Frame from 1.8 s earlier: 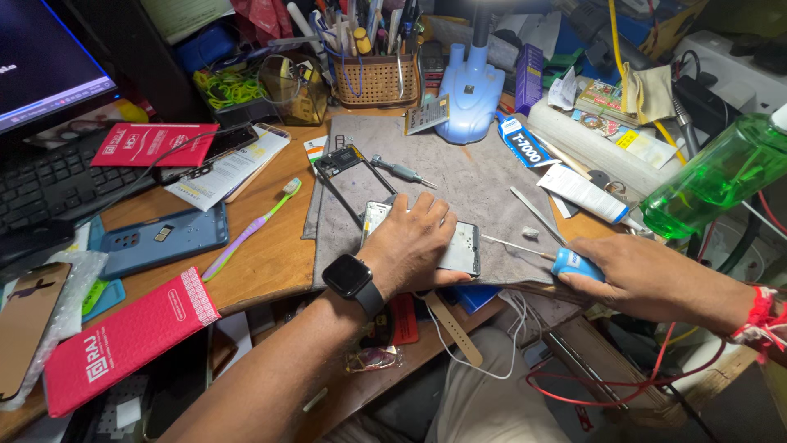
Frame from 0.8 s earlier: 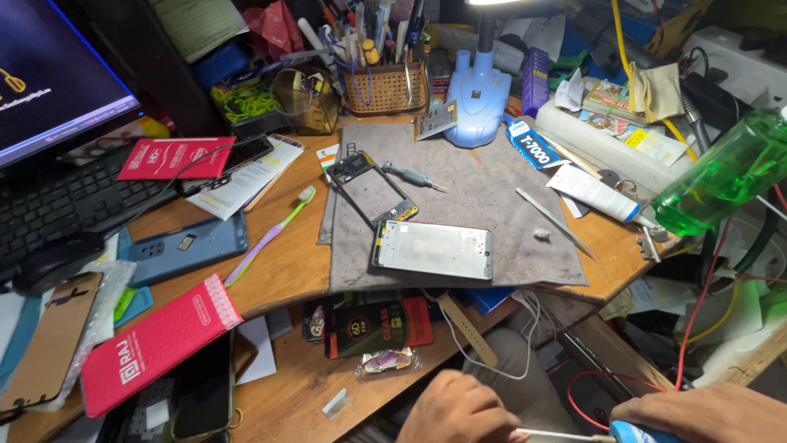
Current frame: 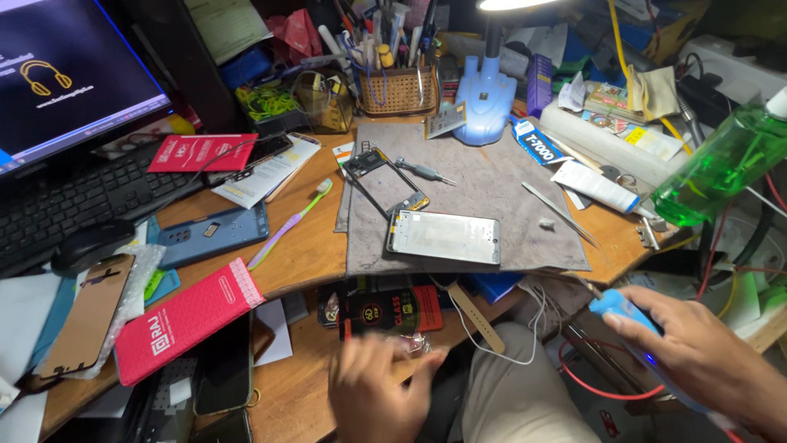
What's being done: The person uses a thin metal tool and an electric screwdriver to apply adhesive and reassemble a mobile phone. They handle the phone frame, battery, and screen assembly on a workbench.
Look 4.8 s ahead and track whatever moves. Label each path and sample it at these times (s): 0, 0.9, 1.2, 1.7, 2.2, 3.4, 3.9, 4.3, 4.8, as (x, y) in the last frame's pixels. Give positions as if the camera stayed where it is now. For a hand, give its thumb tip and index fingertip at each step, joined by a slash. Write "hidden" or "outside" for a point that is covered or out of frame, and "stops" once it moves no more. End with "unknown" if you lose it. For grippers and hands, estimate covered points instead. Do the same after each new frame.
silver phone chassis: (444, 237) (466, 214) (473, 218) stops
blue electric screwdriver tool: (639, 338) (647, 347) (627, 320) (610, 312) (608, 309) (611, 297) (613, 296) (618, 292) (614, 257)
left hand: (433, 357)/(398, 358) (434, 194)/(416, 190) (459, 207)/(423, 192) (466, 210)/(423, 191) stops
right hand: (614, 322)/(619, 313) (626, 314)/(621, 318) (594, 278)/(602, 311) (577, 270)/(587, 304) (577, 267)/(579, 301) (573, 262)/(600, 285) (579, 262)/(604, 284) (581, 259)/(606, 286) (591, 250)/(624, 263)

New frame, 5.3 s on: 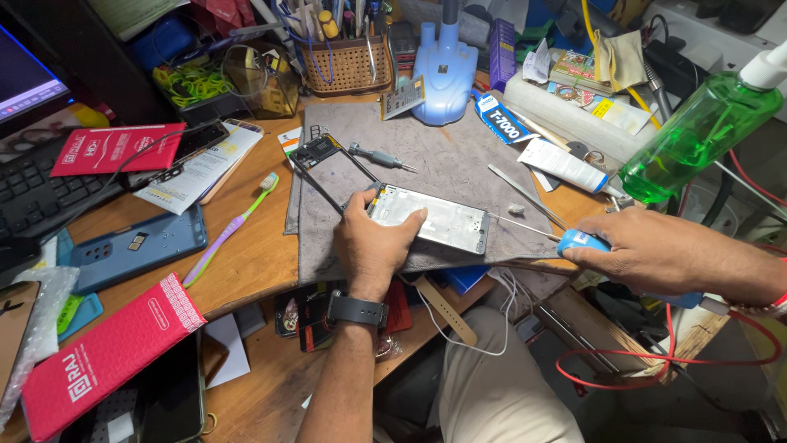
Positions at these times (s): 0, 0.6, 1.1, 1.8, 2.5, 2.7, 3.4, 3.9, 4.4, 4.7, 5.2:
silver phone chassis: (430, 219) (430, 218) (430, 219) (429, 219) (428, 216) (429, 217) (428, 217) (428, 219) (428, 230) (429, 237) (429, 238)
blue electric screwdriver tool: (589, 249) (584, 247) (583, 244) (564, 235) (565, 234) (564, 236) (562, 235) (565, 231) (561, 335) (554, 337) (546, 322)
left hand: (424, 213)/(378, 196) (424, 213)/(377, 196) (424, 213)/(377, 196) (423, 213)/(378, 195) (422, 212)/(377, 193) (423, 212)/(378, 194) (423, 212)/(377, 193) (423, 213)/(378, 195) (424, 223)/(368, 207) (397, 224)/(364, 212) (410, 230)/(366, 222)
right hand: (601, 263)/(560, 248) (589, 259)/(553, 243) (585, 257)/(554, 242) (541, 241)/(565, 242) (560, 254)/(536, 237) (555, 244)/(571, 242) (553, 247)/(555, 240) (567, 253)/(534, 233) (539, 290)/(531, 313) (533, 286)/(527, 322) (519, 274)/(516, 302)

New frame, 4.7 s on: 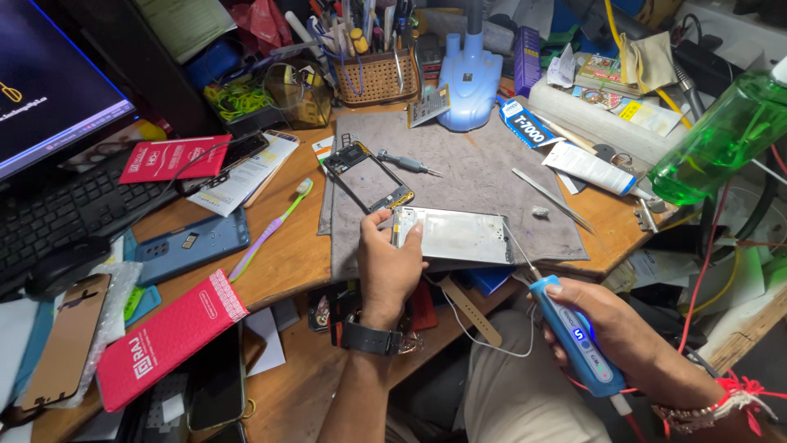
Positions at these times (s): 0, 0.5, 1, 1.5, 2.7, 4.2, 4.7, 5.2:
silver phone chassis: (451, 235) (451, 237) (451, 236) (452, 237) (451, 218) stops
blue electric screwdriver tool: (573, 332) (566, 318) (566, 317) (565, 318) (597, 278) (576, 255) stops
left hand: (420, 222)/(390, 212) (433, 229)/(392, 221) (433, 228)/(393, 222) (435, 229)/(396, 223) (433, 205)/(407, 189) stops
right hand: (552, 282)/(547, 317) (538, 270)/(536, 298) (539, 268)/(541, 306) (537, 270)/(538, 304) (553, 248)/(581, 276) (554, 260)/(571, 255) stops

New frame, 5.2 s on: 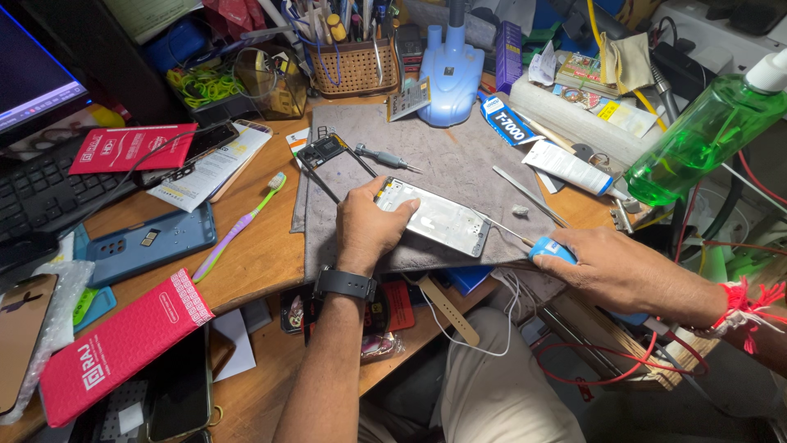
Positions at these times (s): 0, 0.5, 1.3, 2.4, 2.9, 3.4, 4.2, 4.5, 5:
blue electric screwdriver tool: (558, 255) (558, 255) (558, 254) (554, 251) (548, 249) (544, 247) (527, 239) (520, 236) (502, 230)
right hand: (537, 263)/(552, 254) (538, 261)/(554, 255) (537, 259)/(555, 258) (531, 255)/(551, 253) (538, 263)/(533, 244) (527, 256)/(540, 245) (535, 262)/(514, 245) (516, 253)/(526, 238) (492, 244)/(514, 233)

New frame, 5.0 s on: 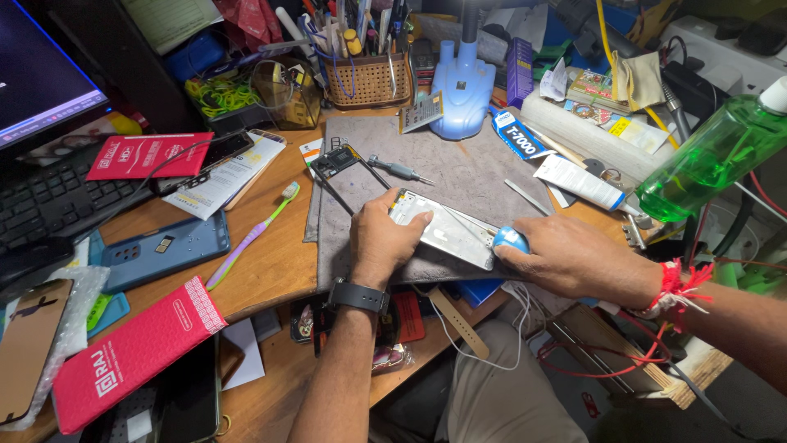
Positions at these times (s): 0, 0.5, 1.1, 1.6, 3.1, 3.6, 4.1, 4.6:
blue electric screwdriver tool: (514, 242) (577, 259) stops
right hand: (504, 257)/(526, 246) (551, 265)/(577, 263) (548, 273)/(567, 264) (549, 271)/(567, 266) (566, 282)/(561, 263) (575, 288)/(555, 268) (548, 271)/(573, 268) (548, 269)/(571, 267)

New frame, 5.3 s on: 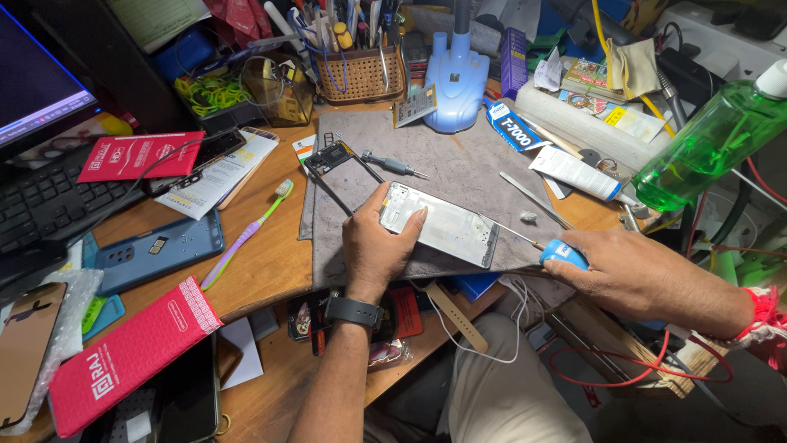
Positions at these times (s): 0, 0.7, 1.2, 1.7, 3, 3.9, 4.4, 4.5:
blue electric screwdriver tool: (568, 258) (567, 256) (565, 255) (550, 247) stops
right hand: (544, 265)/(566, 260) (544, 264)/(567, 262) (553, 275)/(559, 261) (532, 256)/(564, 257) (545, 270)/(539, 252) (560, 273)/(532, 254) (564, 273)/(526, 251) (562, 272)/(534, 252)

